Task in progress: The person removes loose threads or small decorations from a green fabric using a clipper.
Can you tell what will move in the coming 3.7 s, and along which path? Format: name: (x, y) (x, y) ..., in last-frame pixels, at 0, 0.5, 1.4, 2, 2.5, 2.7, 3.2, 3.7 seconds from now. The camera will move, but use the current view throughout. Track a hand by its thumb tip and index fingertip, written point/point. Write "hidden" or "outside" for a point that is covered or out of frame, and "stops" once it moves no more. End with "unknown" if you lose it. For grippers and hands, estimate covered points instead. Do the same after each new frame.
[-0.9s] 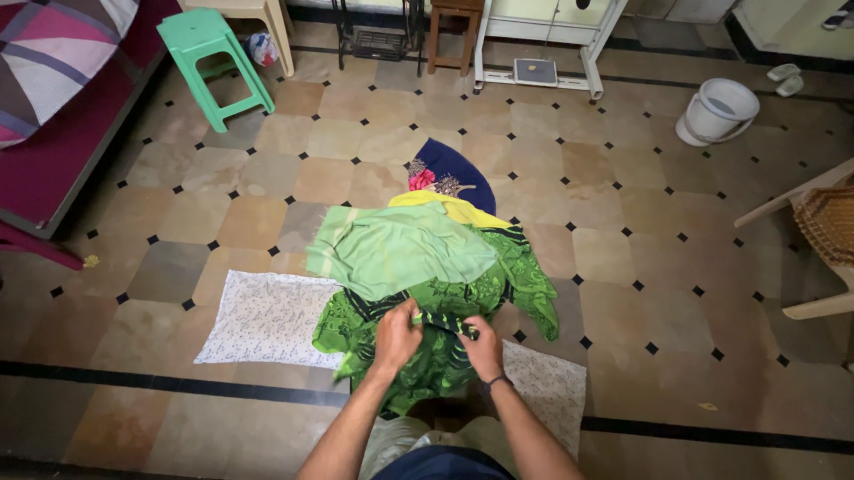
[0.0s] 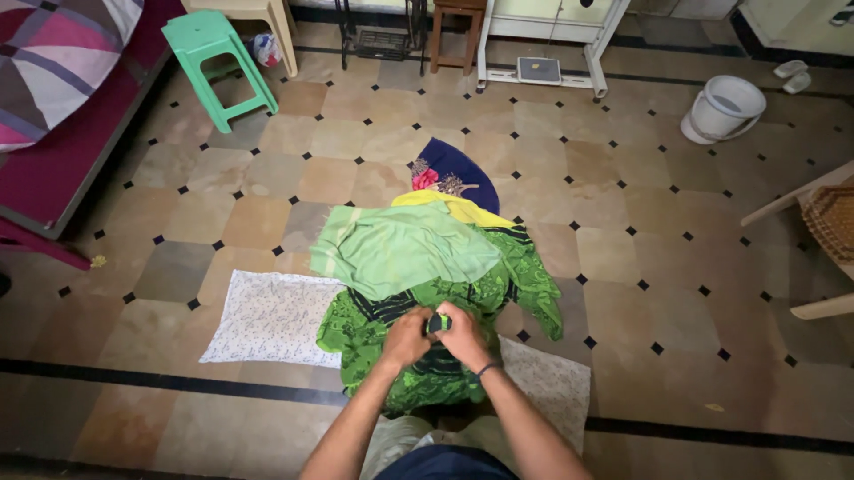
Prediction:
left hand: (437, 335)/(431, 320) (426, 332)/(422, 322) (421, 325)/(421, 312) (418, 320)/(413, 311) (404, 312)/(398, 307) (413, 321)/(407, 315) (432, 329)/(423, 326) (406, 306)/(398, 305)
right hand: (433, 330)/(441, 317) (443, 328)/(451, 319) (434, 323)/(443, 312) (439, 326)/(451, 317) (458, 325)/(471, 316) (453, 321)/(456, 309) (440, 322)/(441, 312) (453, 312)/(461, 306)

